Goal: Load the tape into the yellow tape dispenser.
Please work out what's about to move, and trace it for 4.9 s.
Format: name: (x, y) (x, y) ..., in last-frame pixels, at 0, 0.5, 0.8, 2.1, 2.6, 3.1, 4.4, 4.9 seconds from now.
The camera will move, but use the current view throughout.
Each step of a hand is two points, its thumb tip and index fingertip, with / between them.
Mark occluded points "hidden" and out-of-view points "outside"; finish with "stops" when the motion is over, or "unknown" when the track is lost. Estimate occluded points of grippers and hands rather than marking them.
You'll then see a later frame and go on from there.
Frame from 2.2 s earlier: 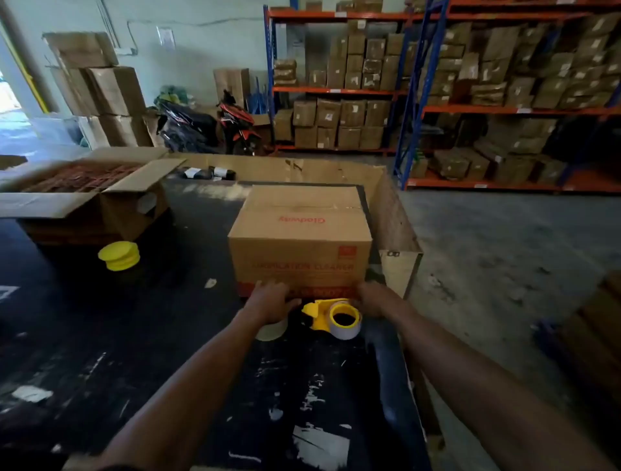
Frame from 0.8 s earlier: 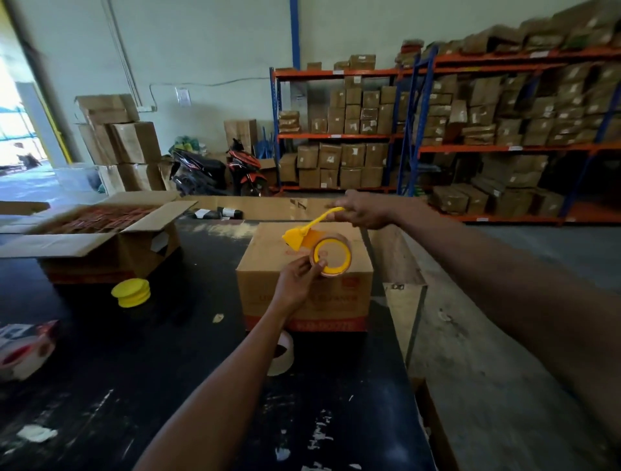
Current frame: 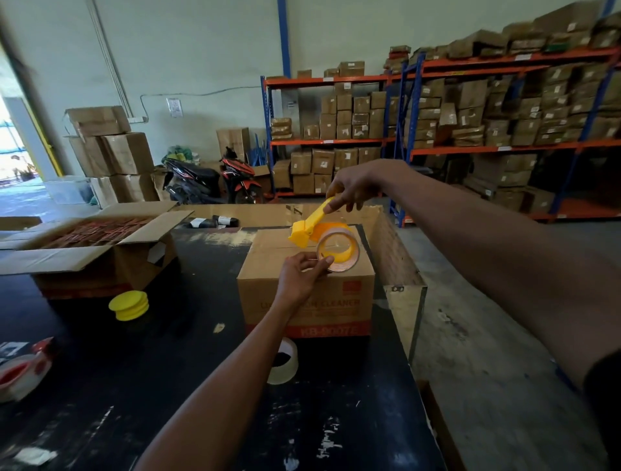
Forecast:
yellow tape dispenser: (318, 233) (323, 240) (320, 236) (301, 251) (297, 243) (308, 236) (326, 239) (321, 241)
empty white tape core: (338, 250) (351, 352) stops
clear tape roll: (282, 361) (282, 361) (282, 361) (310, 282) (305, 262) (319, 251) (346, 259) (339, 263)
left hand: (330, 258)/(325, 259) (346, 346)/(336, 357) (343, 352)/(335, 367) (331, 306)/(291, 263) (330, 281)/(284, 244) (346, 271)/(297, 238) (314, 255)/(320, 258) (310, 257)/(316, 260)
right hand: (324, 210)/(328, 208) (327, 213)/(336, 213) (322, 210)/(336, 211) (306, 228)/(319, 228) (316, 213)/(325, 224) (320, 246)/(316, 227) (341, 250)/(327, 213) (333, 252)/(321, 214)

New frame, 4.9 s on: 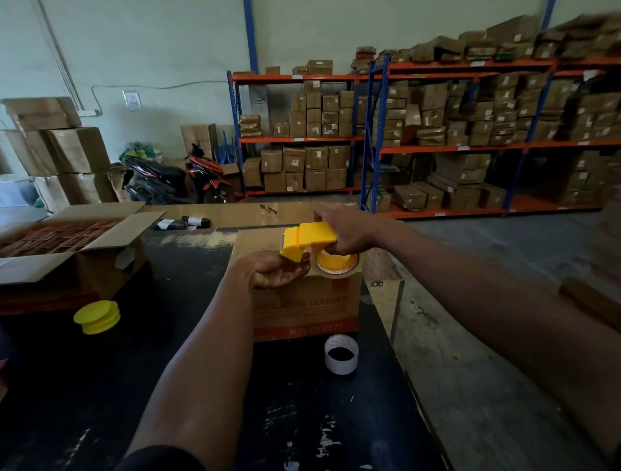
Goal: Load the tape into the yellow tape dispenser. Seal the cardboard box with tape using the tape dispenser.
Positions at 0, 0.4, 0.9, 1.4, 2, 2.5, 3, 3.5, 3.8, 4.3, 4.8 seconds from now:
yellow tape dispenser: (315, 241) (309, 243) (331, 258) (325, 244) (327, 247) (329, 246) (333, 259) (338, 276) (339, 274) (339, 281) (339, 284)
clear tape roll: (337, 262) (324, 269) (338, 290) (341, 263) (341, 255) (342, 256) (347, 270) (353, 288) (354, 289) (353, 304) (355, 313)
left hand: (303, 258)/(309, 260) (292, 246)/(300, 249) (312, 235)/(317, 238) (321, 232)/(325, 234) (324, 229)/(320, 223) (322, 246)/(327, 244) (333, 259)/(336, 244) (336, 254)/(330, 239) stops
right hand: (327, 252)/(312, 214) (309, 256)/(306, 215) (323, 262)/(343, 253) (319, 242)/(337, 239) (322, 238)/(334, 235) (320, 236)/(339, 227) (321, 250)/(343, 245) (331, 265)/(349, 258) (333, 266)/(354, 261) (329, 273)/(345, 262) (332, 283)/(348, 277)

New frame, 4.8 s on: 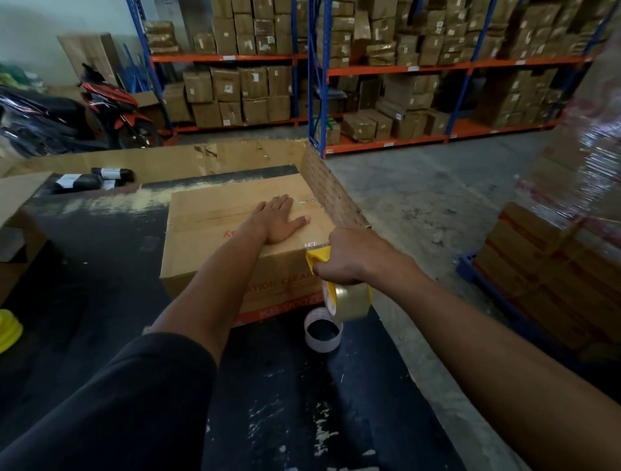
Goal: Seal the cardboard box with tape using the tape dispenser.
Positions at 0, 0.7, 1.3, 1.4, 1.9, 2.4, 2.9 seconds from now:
yellow tape dispenser: (322, 264) (308, 305) (299, 321) (294, 327) (243, 351) (227, 352) (228, 350)
clear tape roll: (346, 299) (329, 319) (322, 334) (319, 339) (265, 362) (252, 357) (253, 357)
left hand: (307, 217)/(290, 197) (306, 217)/(288, 195) (289, 217)/(274, 204) (278, 222)/(265, 209) (192, 254)/(178, 235) stops
right hand: (313, 266)/(332, 253) (311, 297)/(314, 296) (316, 320)/(308, 312) (306, 322)/(295, 314) (249, 345)/(244, 341) (235, 346)/(234, 337) (246, 330)/(243, 318)

